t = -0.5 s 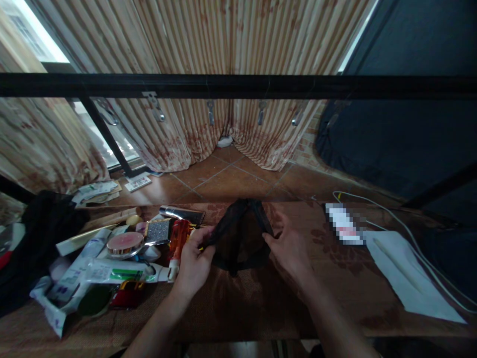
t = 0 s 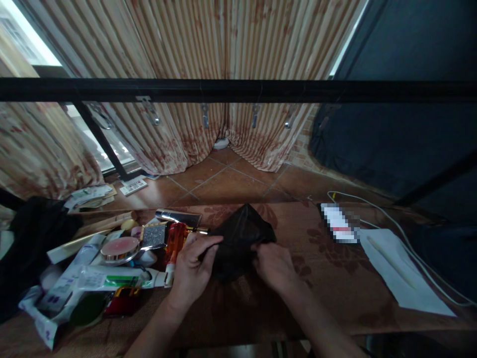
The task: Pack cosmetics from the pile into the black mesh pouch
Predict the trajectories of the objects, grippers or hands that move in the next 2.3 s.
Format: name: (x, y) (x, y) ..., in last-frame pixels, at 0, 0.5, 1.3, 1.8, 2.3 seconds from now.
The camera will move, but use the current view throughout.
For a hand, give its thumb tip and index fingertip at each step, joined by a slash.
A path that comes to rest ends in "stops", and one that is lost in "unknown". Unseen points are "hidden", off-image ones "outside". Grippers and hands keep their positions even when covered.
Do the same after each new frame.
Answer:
black mesh pouch: (240, 242) (254, 253) (254, 259) (260, 261) (252, 264)
left hand: (216, 247)/(223, 240) (253, 294)/(262, 272) (223, 247)/(227, 236) (234, 253)/(238, 242) (225, 245)/(224, 234)

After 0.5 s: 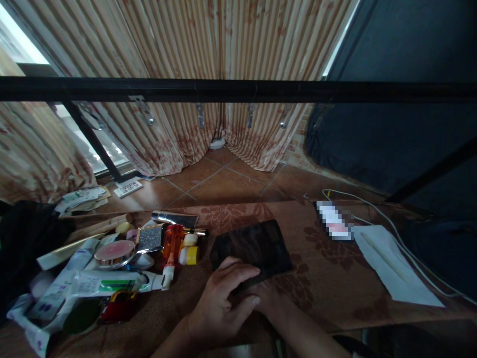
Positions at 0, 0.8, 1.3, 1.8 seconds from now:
black mesh pouch: (252, 253) (253, 259) (258, 261) (250, 264)
left hand: (253, 294)/(261, 272) (221, 248)/(225, 237) (233, 253)/(236, 242) (223, 246)/(223, 235)

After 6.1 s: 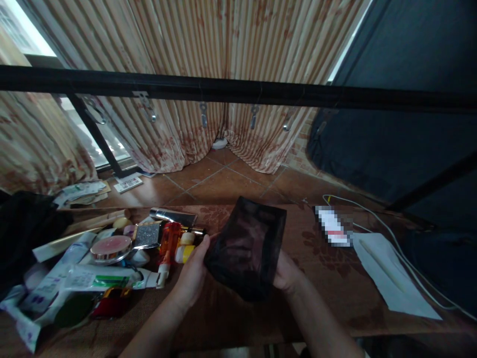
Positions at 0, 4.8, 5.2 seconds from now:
black mesh pouch: (247, 249) (227, 285) (244, 259)
right hand: (252, 229)/(235, 231) (242, 279)/(244, 246) (253, 256)/(261, 226)

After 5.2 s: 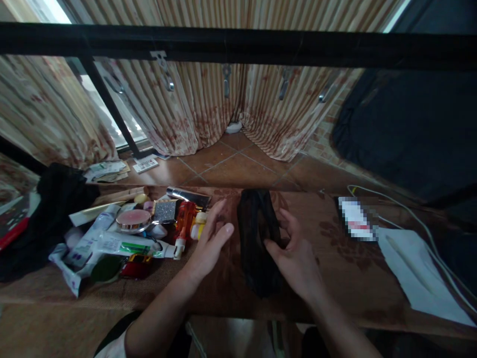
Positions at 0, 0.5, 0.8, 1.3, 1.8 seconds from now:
black mesh pouch: (259, 242) (254, 231) (254, 239) (251, 240) (251, 235)
left hand: (231, 225)/(227, 204) (221, 236)/(227, 210) (231, 240)/(236, 217) (231, 233)/(234, 210) (230, 229)/(238, 219)
right hand: (269, 239)/(279, 211) (285, 232)/(284, 210) (273, 230)/(279, 212) (268, 225)/(263, 222) (273, 224)/(270, 221)

